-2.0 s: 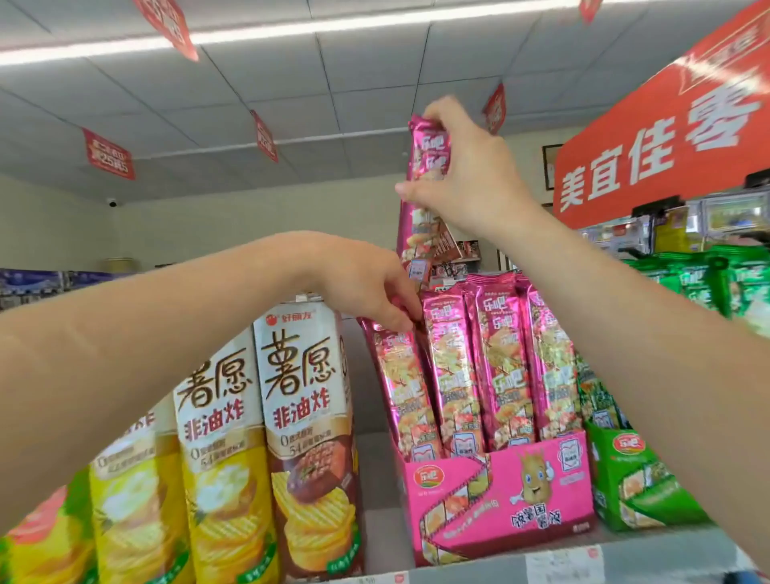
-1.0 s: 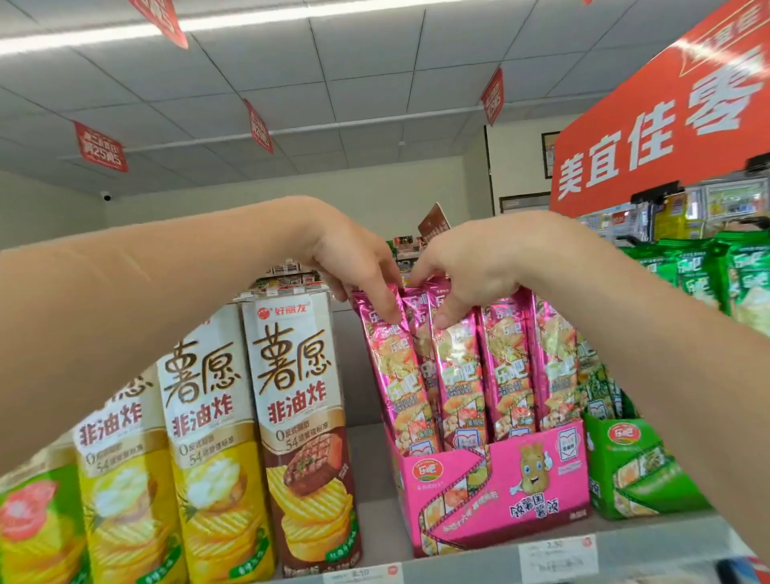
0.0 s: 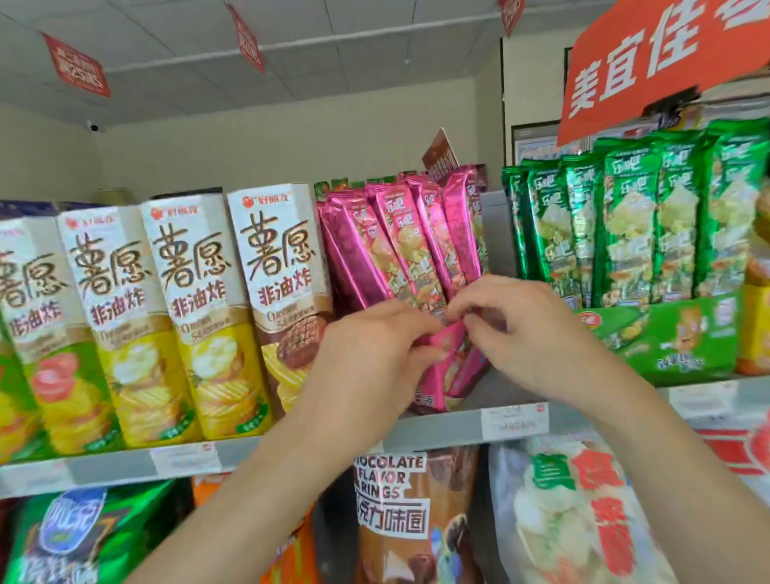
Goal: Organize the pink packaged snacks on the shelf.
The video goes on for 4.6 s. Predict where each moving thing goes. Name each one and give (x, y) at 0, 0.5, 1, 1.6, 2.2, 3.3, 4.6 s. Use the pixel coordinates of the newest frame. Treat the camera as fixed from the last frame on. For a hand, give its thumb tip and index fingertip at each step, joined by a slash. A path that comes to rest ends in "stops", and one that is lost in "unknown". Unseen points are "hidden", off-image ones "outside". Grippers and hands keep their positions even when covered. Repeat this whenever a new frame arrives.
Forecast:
pink cardboard display box: (443, 367) (467, 364) (486, 357) (473, 360) stops
long pink foil snack pack: hidden (471, 242) (588, 95) (521, 305) (533, 396) (601, 466) (607, 427)
left hand: (443, 353)/(441, 335) (440, 340)/(458, 319) (463, 339)/(478, 325) (297, 243)/(282, 180) (453, 244)/(495, 278) (629, 391)/(619, 394) (741, 473)/(553, 396)
right hand: (466, 320)/(440, 322) (415, 287)/(434, 226) (562, 104)/(582, 68) (510, 308)/(518, 232) (504, 490)/(547, 345) outside/(643, 494) outside

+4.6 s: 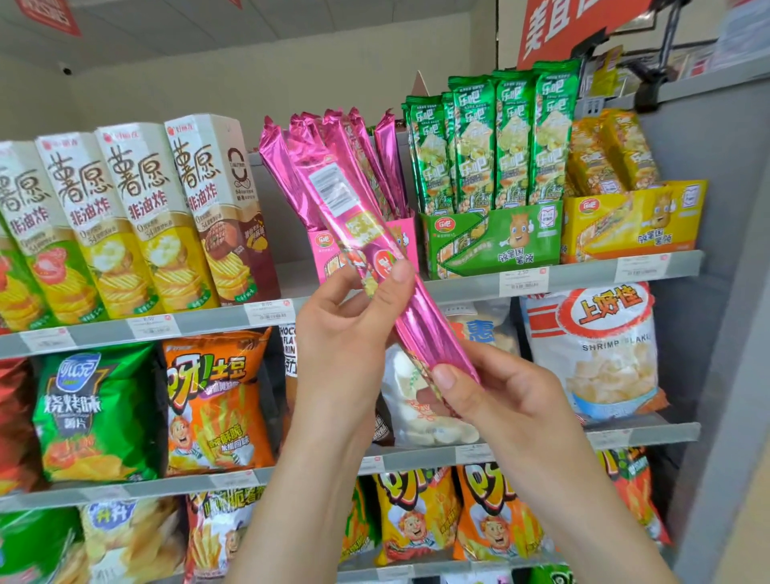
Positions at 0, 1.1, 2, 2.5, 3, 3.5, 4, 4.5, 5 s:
long pink foil snack pack: (379, 259) (380, 269) (335, 102) (376, 155) (378, 163) stops
long pink foil snack pack: hidden (313, 165) (313, 165) (313, 165) (317, 165) (304, 129) (237, 118) (273, 183) (282, 220)
left hand: (408, 260)/(378, 258) (416, 291)/(412, 269) (328, 52)/outside (388, 136)/(361, 71) (334, 152)/(312, 118) (290, 65)/(299, 39) (208, 7)/outside (264, 107)/(279, 95) (270, 143)/(297, 145)
right hand: (436, 368)/(419, 335) (413, 377)/(419, 329) (362, 198)/(374, 167) (389, 180)/(392, 168) (378, 206)/(383, 182) (373, 232)/(383, 232) (303, 229)/(295, 177) (334, 254)/(324, 258) (328, 289)/(331, 280)

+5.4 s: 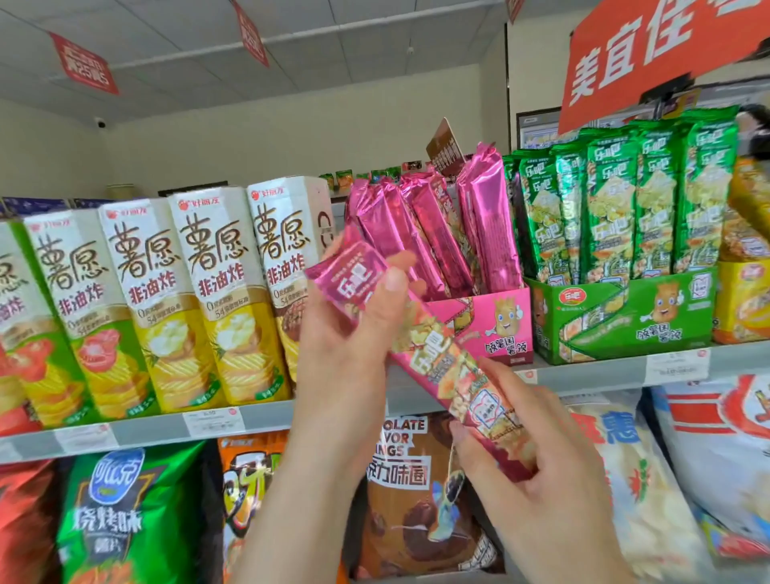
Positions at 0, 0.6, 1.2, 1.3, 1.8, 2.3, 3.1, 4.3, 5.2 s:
long pink foil snack pack: (427, 355) (398, 363) (410, 384) (404, 382) (380, 360) (412, 313) (404, 166) (447, 213) (401, 221)
long pink foil snack pack: hidden hidden hidden hidden hidden hidden (391, 245) (391, 245) (362, 215)
left hand: (404, 272)/(397, 244) (449, 369)/(428, 335) (408, 340)/(425, 314) (374, 312)/(389, 289) (308, 240)/(353, 235) (396, 220)/(388, 208) (404, 102)/(388, 34) (462, 162)/(448, 134) (363, 193)/(372, 172)
right hand: (454, 437)/(470, 357) (417, 451)/(428, 376) (470, 392)/(431, 430) (451, 411)/(413, 428) (447, 464)/(415, 409) (447, 463)/(462, 371) (462, 319)/(464, 287) (425, 271)/(468, 190) (376, 234)/(403, 193)

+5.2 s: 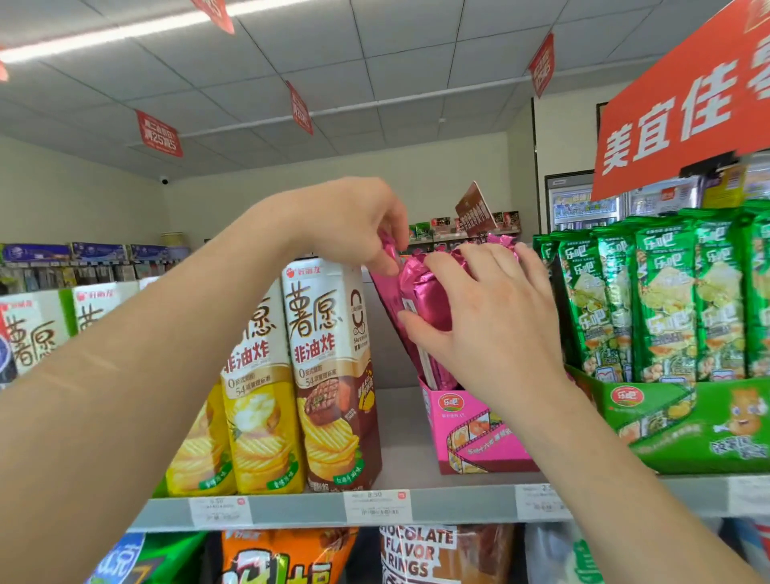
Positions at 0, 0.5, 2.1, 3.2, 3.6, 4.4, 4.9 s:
long pink foil snack pack: (433, 301) hidden (487, 327) stops
long pink foil snack pack: (392, 295) (278, 118) outside outside outside (641, 559) (640, 530)
left hand: (394, 269)/(404, 247) (219, 13)/outside (377, 508)/(402, 437) outside/(592, 569) outside/(475, 498) outside/(662, 562) outside/(679, 557)
right hand: (406, 312)/(436, 270) (408, 305)/(428, 228) outside outside outside outside outside

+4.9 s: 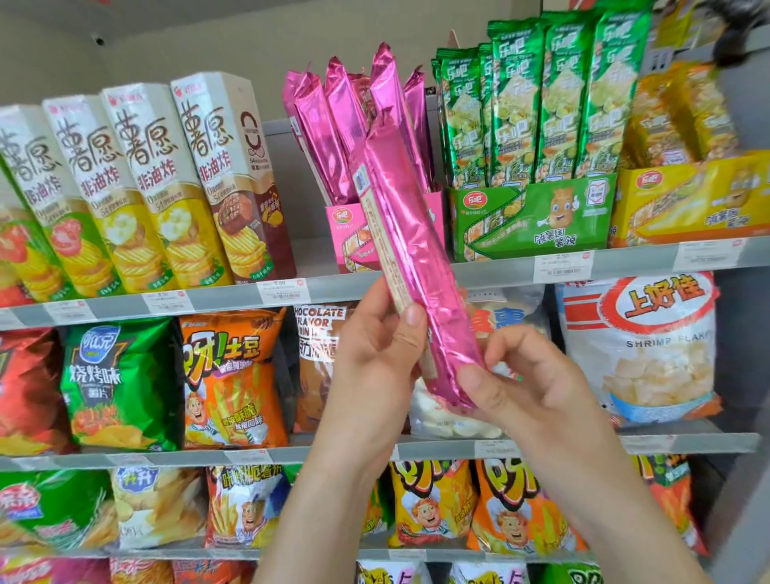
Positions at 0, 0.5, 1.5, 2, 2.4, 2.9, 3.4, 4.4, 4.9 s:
long pink foil snack pack: (397, 106) (394, 120) (390, 140) (376, 149) (333, 148) stops
long pink foil snack pack: (417, 259) (404, 197) (448, 11) (403, 102) (396, 123) (317, 121) (376, 108) stops
long pink foil snack pack: (322, 142) (322, 142) (322, 142) (322, 142) (322, 142) (306, 147) (245, 31) (332, 165) (388, 230)
left hand: (422, 303)/(440, 273) (429, 242)/(420, 220) (393, 132)/(403, 101) (386, 126)/(392, 105) (345, 121)/(340, 33) (323, 141)/(334, 60) outside (259, 12)/(320, 34) (323, 81)/(347, 124)
right hand: (456, 368)/(473, 374) (396, 355)/(434, 273) (433, 31)/outside (396, 121)/(417, 75) (393, 162)/(415, 138) (306, 101)/outside (331, 129)/(329, 60) (370, 218)/(351, 211) (421, 281)/(400, 273)

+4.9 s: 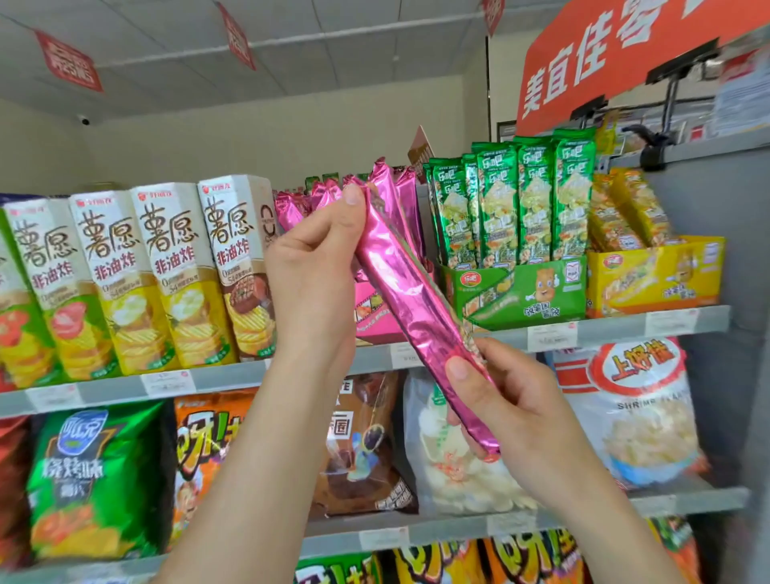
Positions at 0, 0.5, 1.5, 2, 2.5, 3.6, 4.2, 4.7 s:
long pink foil snack pack: (391, 205) (391, 205) (391, 205) (391, 205) (391, 205) (391, 205) (391, 205) (397, 227)
long pink foil snack pack: (421, 319) (435, 336) (435, 336) (423, 349) (480, 327) (515, 370) (508, 246) (472, 128)
left hand: (356, 194)/(372, 225) (434, 267)/(411, 256) (435, 348)/(460, 338) (424, 351)/(404, 328) (497, 405)/(501, 381) (484, 470)/(506, 483) (381, 268)/(396, 245) (401, 224)/(416, 169)
right hand: (454, 364)/(427, 354) (477, 399)/(459, 412) (492, 474)/(469, 422) (493, 476)/(506, 412) (477, 477)/(477, 453) (523, 350)/(513, 295) (481, 230)/(557, 123) (445, 112)/outside

